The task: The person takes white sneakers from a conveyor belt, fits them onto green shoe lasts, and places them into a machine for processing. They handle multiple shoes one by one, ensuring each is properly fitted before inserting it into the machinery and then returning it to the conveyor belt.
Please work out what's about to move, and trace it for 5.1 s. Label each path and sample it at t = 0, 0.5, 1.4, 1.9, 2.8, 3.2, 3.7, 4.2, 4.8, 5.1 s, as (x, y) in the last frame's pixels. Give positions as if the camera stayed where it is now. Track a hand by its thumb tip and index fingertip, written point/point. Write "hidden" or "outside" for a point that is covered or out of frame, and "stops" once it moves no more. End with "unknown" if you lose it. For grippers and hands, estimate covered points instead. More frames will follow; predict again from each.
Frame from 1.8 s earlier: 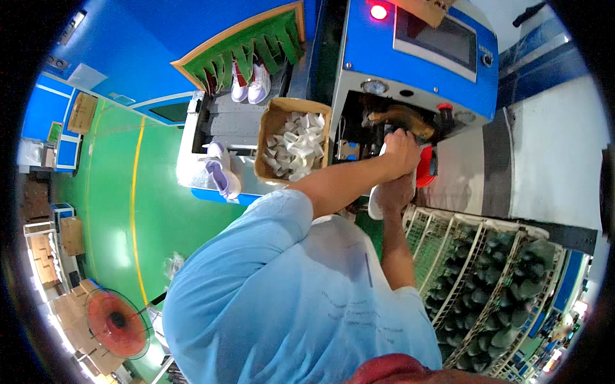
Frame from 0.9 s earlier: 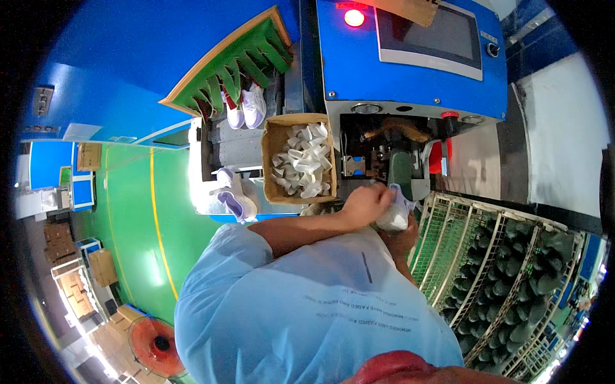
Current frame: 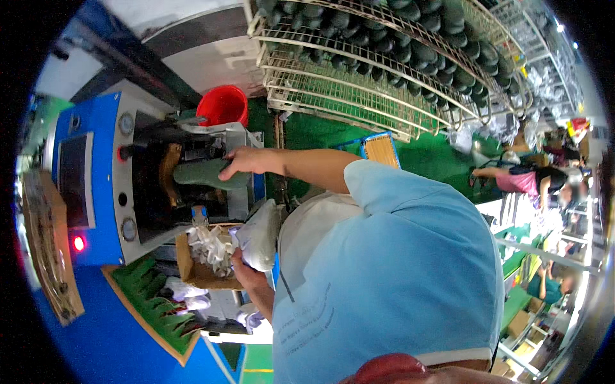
white and lilac sneaker: (258, 235) (292, 187) (302, 190) (241, 296) (406, 314) (472, 302) hidden hidden hidden hidden
white and lilac sneaker: (252, 320) (252, 320) (252, 320) (252, 320) (424, 320) (485, 303) hidden hidden hidden hidden
white and lilac sneaker: (184, 289) (184, 289) (184, 289) (184, 289) (184, 289) (184, 289) (184, 289) (193, 286) (187, 277) (171, 214)
dark green shoe last: (209, 174) (265, 108) hidden hidden hidden hidden hidden hidden hidden hidden
left hand: (238, 251)/(243, 240) (276, 204)/(279, 197) (278, 212)/(284, 207) (266, 299)/(259, 295) (427, 301)/(429, 306) (461, 309)/(464, 303) (211, 281)/(206, 290) (195, 280)/(194, 287) (215, 271)/(207, 243) (191, 229)/(190, 231)
right hand: (222, 177)/(227, 161) (285, 133)/(265, 107) (422, 92)/(428, 85) (309, 133)/(303, 127) (254, 189)/(241, 191) (255, 215)/(247, 217) (117, 228)/(103, 219) (133, 229)/(113, 221) (188, 265)/(159, 236) (198, 224)/(149, 169)

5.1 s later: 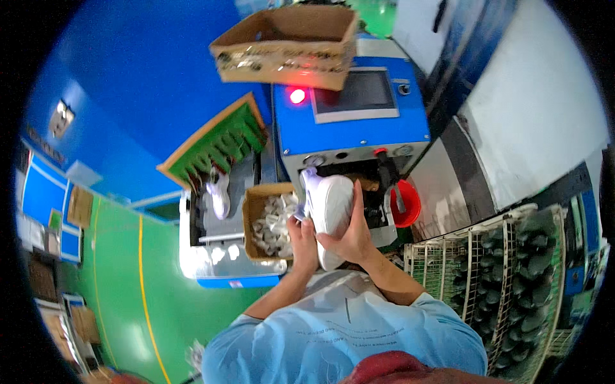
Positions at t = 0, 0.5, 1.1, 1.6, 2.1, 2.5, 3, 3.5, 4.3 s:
white and lilac sneaker: (329, 213) (379, 245) (364, 266) (372, 225) (361, 218) (365, 241) (370, 246) (365, 222) (362, 226)
dark green shoe last: hidden (354, 221) hidden hidden hidden (346, 230) (358, 236) hidden hidden
small white plastic strip: hidden hidden (337, 258) (351, 237) (340, 238) hidden hidden hidden hidden
left hand: (305, 220)/(300, 214) (313, 234)/(317, 241) (344, 261)/(335, 254) (352, 238)/(354, 236) (343, 236)/(344, 241) (304, 237)/(301, 251) (345, 268)/(344, 258) (334, 265)/(332, 265) (328, 251)/(321, 244)
right hand: (321, 235)/(361, 183) (396, 238)/(376, 228) (374, 270)/(371, 234) (368, 215)/(387, 193) (349, 211)/(368, 179) (372, 227)/(369, 211) (380, 239)/(384, 219) (355, 218)/(370, 189) (353, 225)/(367, 193)

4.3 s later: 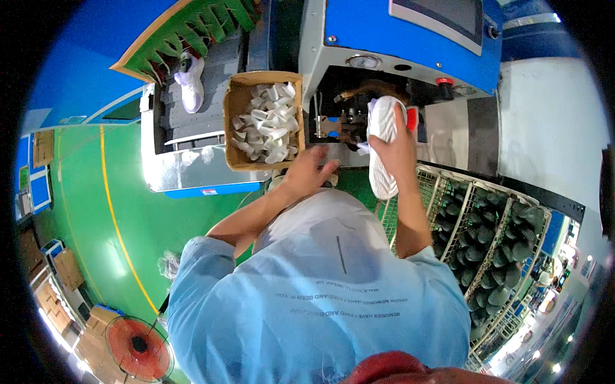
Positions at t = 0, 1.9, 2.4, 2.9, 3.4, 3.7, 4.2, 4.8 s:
white and lilac sneaker: (385, 146) (393, 126) (358, 202) (321, 178) (367, 201) (368, 197) (294, 207) (192, 162)
dark green shoe last: hidden hidden (365, 143) (380, 181) (438, 222) (436, 224) hidden hidden
left hand: (336, 164)/(326, 151) (321, 154)/(322, 160) (350, 166)/(359, 189) (302, 147)/(311, 151) (356, 180)/(350, 174) (356, 184)/(345, 178) (243, 205)/(249, 191) (201, 172)/(196, 178)
right hand: (374, 140)/(398, 107) (370, 128)/(388, 101) (348, 235)/(362, 195) (393, 204)/(387, 187) (435, 228)/(443, 214) (444, 229)/(444, 216) (437, 226)/(433, 215) (394, 59)/(412, 38)

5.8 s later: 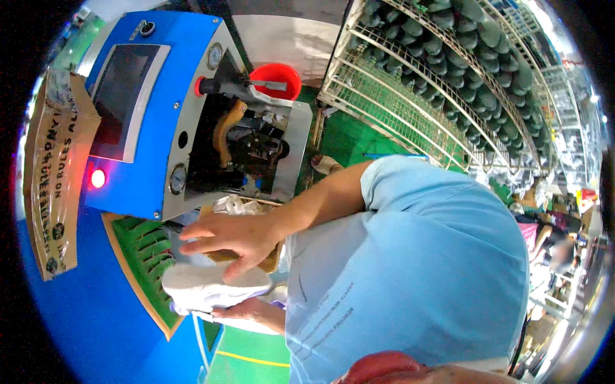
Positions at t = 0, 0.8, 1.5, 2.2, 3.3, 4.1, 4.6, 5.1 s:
white and lilac sneaker: (213, 287) (354, 148) (322, 141) (262, 131) (350, 185) (355, 177) (409, 161) (392, 168)
dark green shoe last: hidden hidden (291, 153) hidden (287, 142) (442, 142) hidden hidden
left hand: (219, 308)/(201, 296) (321, 188)/(318, 186) (298, 173)/(297, 174) (276, 159)/(277, 159) (304, 176)/(321, 174) (322, 175)/(320, 175) (379, 154)/(375, 158) (359, 179)/(356, 183)
right hand: (227, 277)/(183, 244) (326, 144)/(318, 164) (317, 132)/(291, 112) (254, 141)/(228, 119) (336, 177)/(319, 134) (429, 156)/(438, 153) (470, 147)/(477, 144) (421, 120)/(429, 115)

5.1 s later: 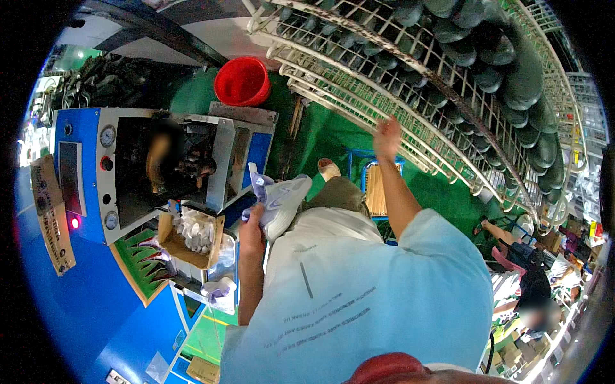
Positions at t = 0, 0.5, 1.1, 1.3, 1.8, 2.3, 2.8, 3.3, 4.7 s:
white and lilac sneaker: (220, 293) (220, 293) (220, 293) (220, 293) (220, 293) (220, 293) (214, 288) (262, 315) hidden
white and lilac sneaker: (282, 204) (253, 215) (302, 180) (313, 180) (312, 185) (260, 215) (212, 274) (255, 304) hidden
white and lilac sneaker: hidden hidden hidden hidden hidden (163, 250) (163, 250) (163, 250) (178, 243)
dark green shoe last: hidden hidden (439, 195) (463, 195) hidden hidden hidden hidden hidden
left hand: (258, 207)/(262, 208) (234, 226)/(239, 222) (286, 166)/(284, 165) (304, 162)/(301, 162) (296, 173)/(291, 174) (247, 232)/(251, 227) (229, 275)/(231, 277) (273, 309)/(275, 312) (175, 240)/(173, 247)
right hand: (381, 122)/(396, 115) (317, 60)/(329, 63) (435, 213)/(432, 204) (453, 212)/(450, 200) (485, 171)/(481, 162) (386, 126)/(378, 130) (287, 112)/(293, 115) (239, 148)/(233, 138) (105, 220)/(95, 209)

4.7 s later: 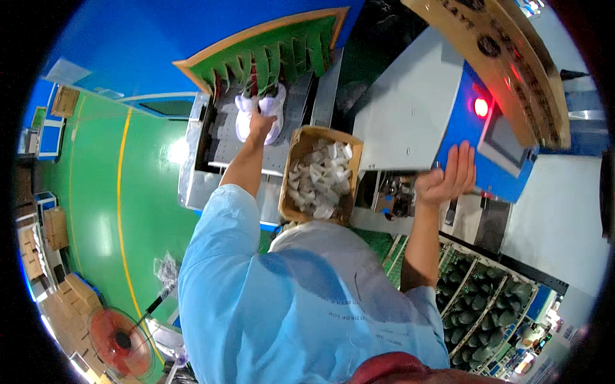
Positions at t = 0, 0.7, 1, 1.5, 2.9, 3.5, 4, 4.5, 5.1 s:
white and lilac sneaker: (272, 113) (258, 166) (257, 198) (248, 208) hidden (248, 201) stops
blue stool with wooden seat: hidden hidden hidden hidden (323, 309) (314, 276) (307, 271) (292, 250) hidden
left hand: (282, 116)/(268, 106) (260, 140)/(254, 134) (256, 194)/(245, 185) (247, 224)/(230, 217) (350, 299)/(348, 295) (338, 262)/(334, 252) (318, 270)/(312, 267) (305, 244)/(304, 245) (282, 272)/(284, 270)
right hand: (443, 170)/(455, 147) (420, 155)/(436, 137) (420, 168)/(434, 157) (376, 262)/(378, 260) (410, 254)/(422, 256) (406, 253)/(414, 253) (394, 271)/(401, 273) (379, 273)/(379, 276) (337, 283)/(341, 283)

